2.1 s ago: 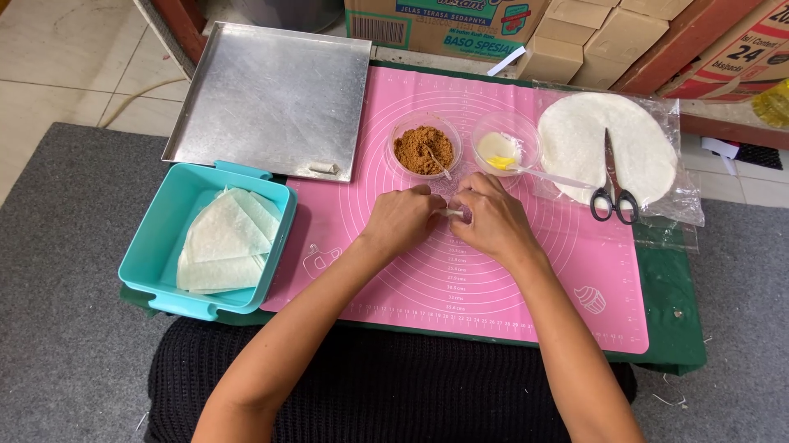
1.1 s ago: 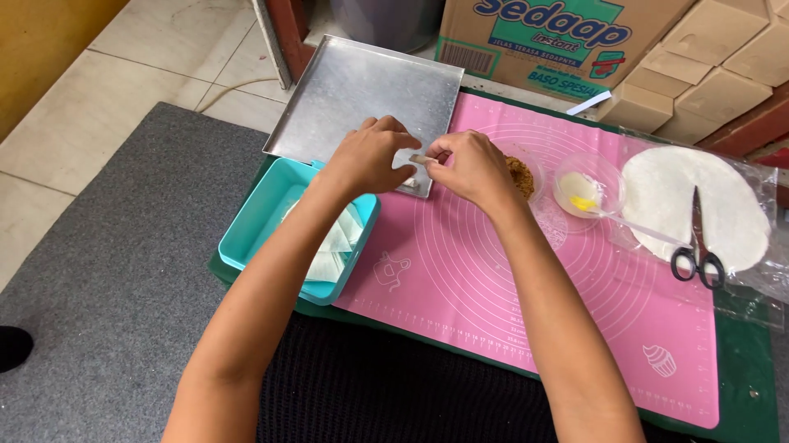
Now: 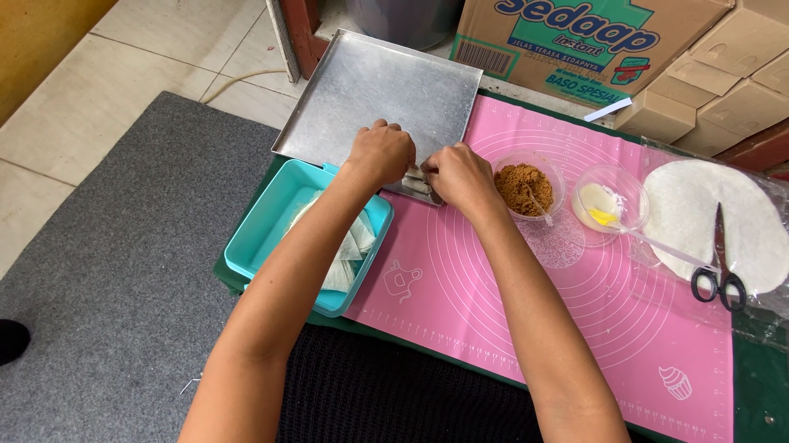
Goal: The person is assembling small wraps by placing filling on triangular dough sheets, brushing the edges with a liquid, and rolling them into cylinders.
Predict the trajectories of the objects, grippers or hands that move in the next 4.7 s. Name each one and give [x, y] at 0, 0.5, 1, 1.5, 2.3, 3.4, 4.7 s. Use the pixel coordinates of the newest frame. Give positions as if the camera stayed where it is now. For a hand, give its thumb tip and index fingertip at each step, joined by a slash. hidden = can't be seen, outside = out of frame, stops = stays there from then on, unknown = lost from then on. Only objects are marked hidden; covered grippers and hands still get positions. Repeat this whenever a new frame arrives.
triangular dough sheet: hidden hidden hidden hidden [326, 245] [507, 251] [541, 278]
left hand: [405, 166]/[406, 158] [405, 166]/[406, 155] [410, 155]/[414, 155] [397, 186]/[397, 191] [317, 262]/[319, 238] [479, 253]/[490, 242] [518, 298]/[521, 290]
right hand: [430, 176]/[423, 175] [437, 178]/[427, 177] [442, 171]/[433, 167] [423, 176]/[413, 175] [331, 258]/[338, 241] [529, 265]/[526, 254] [554, 276]/[550, 263]

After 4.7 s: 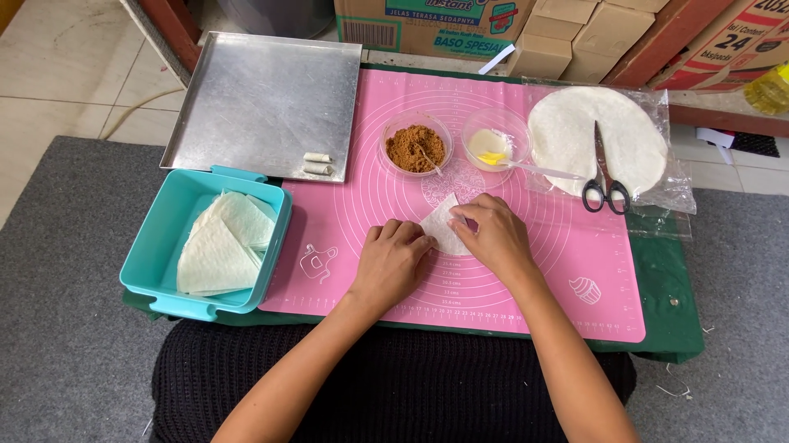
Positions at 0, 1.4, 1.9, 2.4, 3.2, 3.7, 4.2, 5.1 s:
small clear plastic spoon: [430, 161] [434, 159] [437, 141] [432, 147] [438, 145] [436, 148] [444, 148] [473, 221]
left hand: [426, 252]/[429, 245] [390, 157]/[384, 158] [395, 162]/[390, 164] [398, 163]/[393, 165] [399, 163]/[392, 165] [399, 163]/[393, 164] [396, 157]/[385, 156] [418, 229]/[419, 220]
right hand: [457, 225]/[452, 214] [445, 168]/[443, 164] [457, 148]/[452, 144] [442, 152]/[439, 141] [452, 152]/[449, 141] [454, 152]/[449, 141] [465, 154]/[463, 142] [499, 229]/[497, 219]

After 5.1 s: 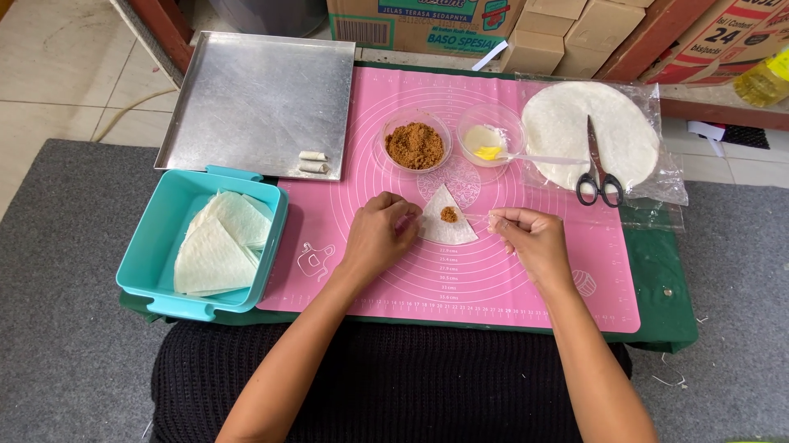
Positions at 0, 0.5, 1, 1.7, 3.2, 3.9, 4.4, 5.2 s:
small clear plastic spoon: [470, 217] [468, 222] [464, 223] [463, 229] [459, 229] [449, 147] [439, 153] [439, 153]
left hand: [415, 226]/[416, 216] [417, 231]/[417, 222] [417, 233]/[417, 223] [419, 232]/[417, 224] [418, 230]/[415, 224] [419, 231]/[415, 224] [416, 227]/[417, 222] [473, 183]/[488, 164]
right hand: [496, 224]/[494, 214] [492, 228]/[488, 217] [491, 230]/[484, 221] [488, 235]/[480, 234] [484, 235]/[477, 234] [468, 158]/[468, 148] [494, 170]/[494, 171] [546, 150]/[553, 143]

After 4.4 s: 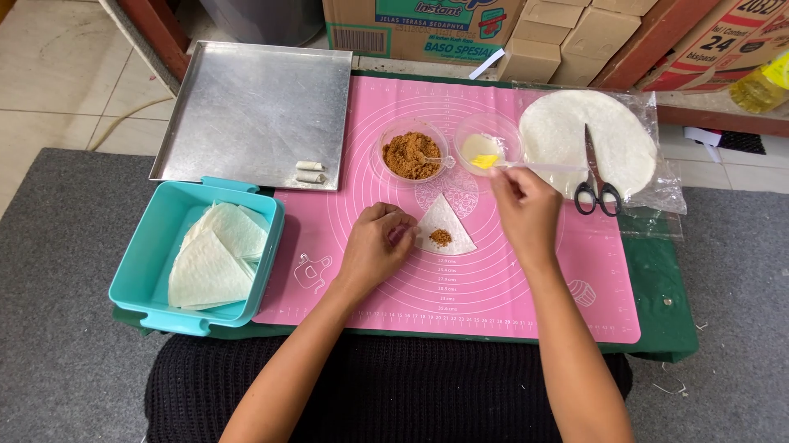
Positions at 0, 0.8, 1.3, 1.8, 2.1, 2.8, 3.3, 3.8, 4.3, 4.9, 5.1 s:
yellow pastry brush with clear handle: [520, 164] [527, 159] [555, 155] [572, 148] [561, 145] [537, 178] [500, 189] [495, 187] [495, 186] [492, 189] [489, 190]
left hand: [414, 233]/[414, 227] [470, 188]/[486, 169] [466, 185]/[480, 177] [468, 184]/[478, 178] [467, 185]/[478, 176] [409, 212]/[413, 201] [413, 230]/[416, 225] stops
right hand: [491, 176]/[491, 177] [543, 155]/[550, 148] [576, 150]/[583, 143] [602, 131]/[609, 120] [623, 132]/[617, 131] [581, 168]/[583, 160] [529, 182]/[532, 173] [524, 180]/[526, 171] [525, 177]/[527, 171] [530, 174]/[529, 173] [521, 174]/[522, 174]

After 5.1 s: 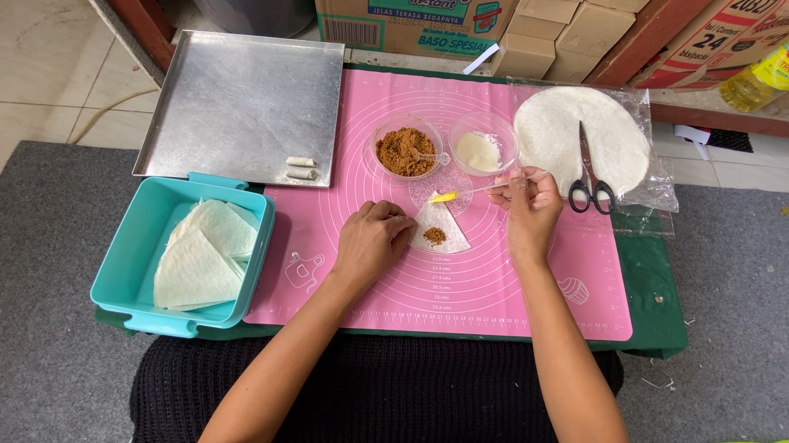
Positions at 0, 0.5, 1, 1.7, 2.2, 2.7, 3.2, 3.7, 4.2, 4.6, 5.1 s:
right hand: [517, 173]/[518, 173] [515, 167]/[515, 169] [521, 164]/[521, 165] [517, 165]/[517, 166] [518, 164]/[518, 165] [514, 164]/[514, 165] [516, 160]/[516, 160] [518, 157]/[518, 157] [511, 158]/[510, 158] [518, 154]/[517, 154] [516, 159]/[517, 160]

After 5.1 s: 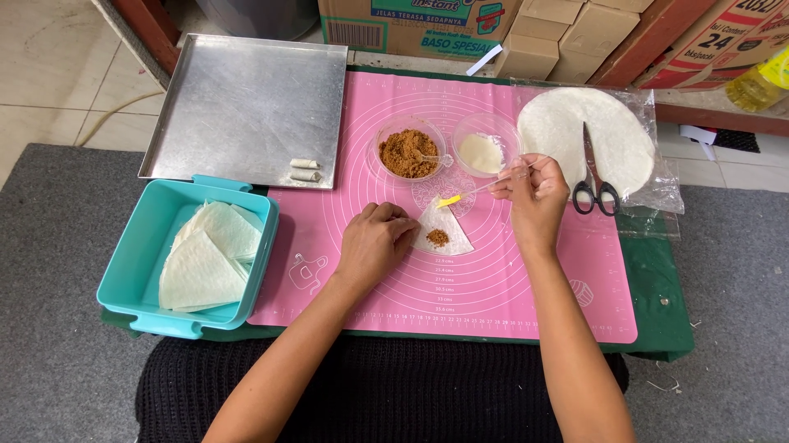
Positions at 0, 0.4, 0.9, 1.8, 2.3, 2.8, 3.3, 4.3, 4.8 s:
yellow pastry brush with clear handle: [485, 187] [480, 182] [480, 180] [480, 186] [487, 185] [482, 180] [480, 180] [520, 169] [518, 169]
left hand: [408, 233]/[414, 227] [409, 234]/[414, 228] [409, 233]/[414, 228] [408, 233]/[413, 228] [408, 234]/[413, 227] [409, 233]/[414, 228] [409, 233]/[414, 228] [408, 233]/[413, 226] [404, 238]/[397, 229]
right hand: [519, 161]/[520, 162] [513, 159]/[512, 160] [517, 156]/[516, 157] [513, 162]/[512, 163] [522, 161]/[521, 162] [519, 157]/[518, 158] [515, 156]/[514, 156] [540, 169]/[569, 160] [495, 233]/[496, 229]

